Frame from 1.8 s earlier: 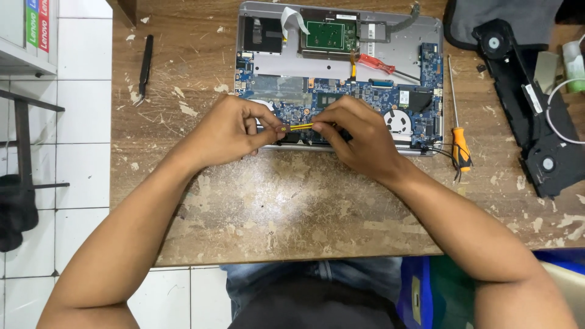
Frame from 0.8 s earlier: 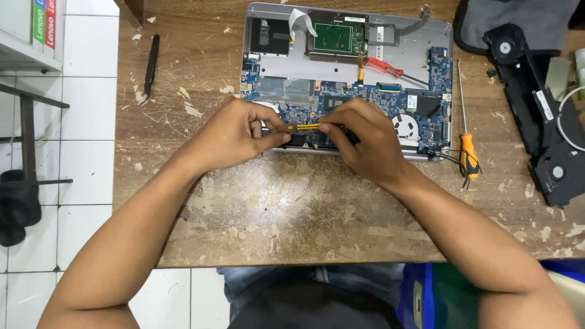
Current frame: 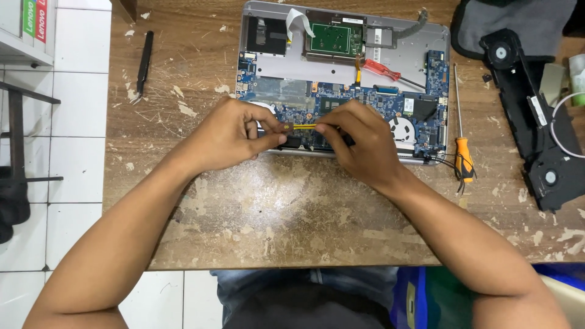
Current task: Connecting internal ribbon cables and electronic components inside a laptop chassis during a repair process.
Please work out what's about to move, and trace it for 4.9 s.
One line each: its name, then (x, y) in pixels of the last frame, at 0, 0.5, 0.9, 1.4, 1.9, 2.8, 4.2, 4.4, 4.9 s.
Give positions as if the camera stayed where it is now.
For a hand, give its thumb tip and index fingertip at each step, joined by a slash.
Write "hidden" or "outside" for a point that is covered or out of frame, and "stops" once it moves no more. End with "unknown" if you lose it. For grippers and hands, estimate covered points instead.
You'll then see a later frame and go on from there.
small yellow-handled brush: (312, 126) (310, 127) (310, 128) (314, 139) (314, 158) (322, 134) (319, 141) (322, 133) (320, 127)
left hand: (280, 139)/(282, 135) (275, 144)/(279, 140) (275, 144)/(278, 139) (277, 145)/(278, 140) (280, 144)/(280, 140) (284, 153)/(286, 151) (284, 155)/(287, 152) (284, 155)/(287, 152) (280, 153)/(284, 152)
right hand: (317, 123)/(316, 124) (316, 122)/(315, 123) (317, 123)/(315, 123) (317, 130)/(318, 131) (306, 162)/(307, 150) (313, 134)/(325, 134) (307, 142)/(320, 141) (310, 132)/(323, 134) (314, 127)/(318, 127)

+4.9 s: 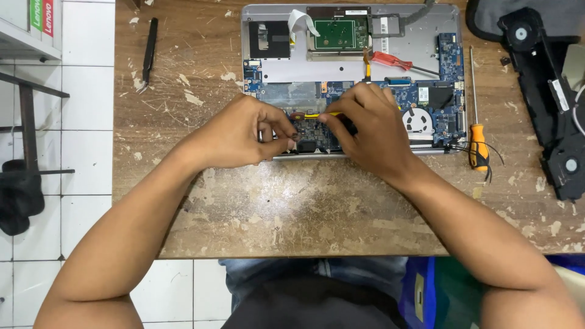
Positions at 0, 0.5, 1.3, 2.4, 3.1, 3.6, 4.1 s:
right hand: (323, 115)/(327, 114) (312, 126)/(311, 130) (301, 131)/(299, 135) (299, 141)/(298, 140) (301, 140)/(301, 140) stops

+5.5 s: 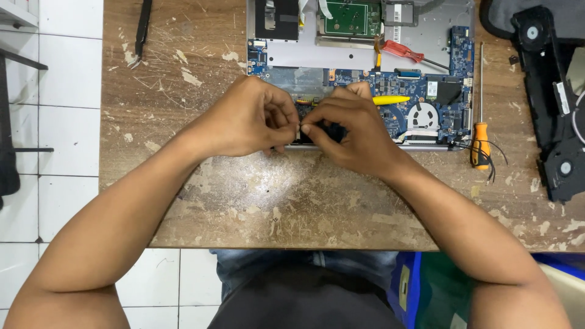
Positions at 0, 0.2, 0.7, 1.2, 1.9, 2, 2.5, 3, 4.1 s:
small yellow-handled brush: (338, 101) (339, 101) (328, 104) (317, 129) (321, 127) (326, 119) (324, 124) (323, 123) (324, 134)
right hand: (307, 127)/(305, 131) (308, 121)/(304, 125) (332, 102)/(331, 102) (322, 124)/(316, 124) (326, 123)/(321, 123) (331, 115)/(327, 116) (330, 118)/(323, 120) (330, 119)/(323, 120) (325, 132)/(325, 129)

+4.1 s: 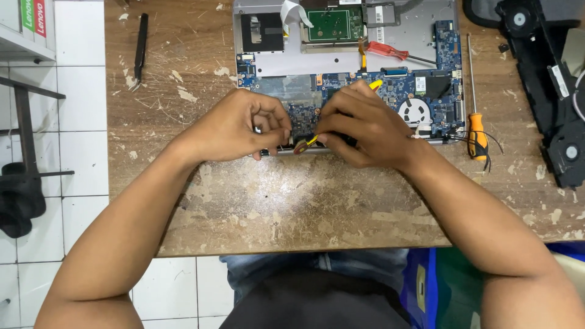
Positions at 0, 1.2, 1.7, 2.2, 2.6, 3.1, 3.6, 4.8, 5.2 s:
small yellow-handled brush: (315, 138) (313, 127) (311, 123) (311, 123) (310, 124) (313, 114) (334, 99) (351, 113) (359, 108)
open laptop chassis with blue motherboard: (348, 70) (348, 70) (348, 70) (348, 70) (348, 70) (349, 70) (359, 64) (380, 63) (380, 54)
left hand: (286, 137)/(289, 134) (287, 139)/(289, 137) (287, 141)/(289, 137) (287, 141)/(291, 136) (286, 142)/(291, 135) (286, 140)/(290, 134) (299, 133)/(303, 126) (327, 130)/(322, 126) (332, 126)/(326, 122)
right hand: (316, 135)/(316, 133) (314, 126)/(317, 124) (312, 123)/(315, 120) (313, 121)/(316, 119) (311, 122)/(314, 120) (314, 113)/(317, 112) (337, 93)/(339, 94) (349, 115)/(355, 106) (352, 114)/(355, 106)

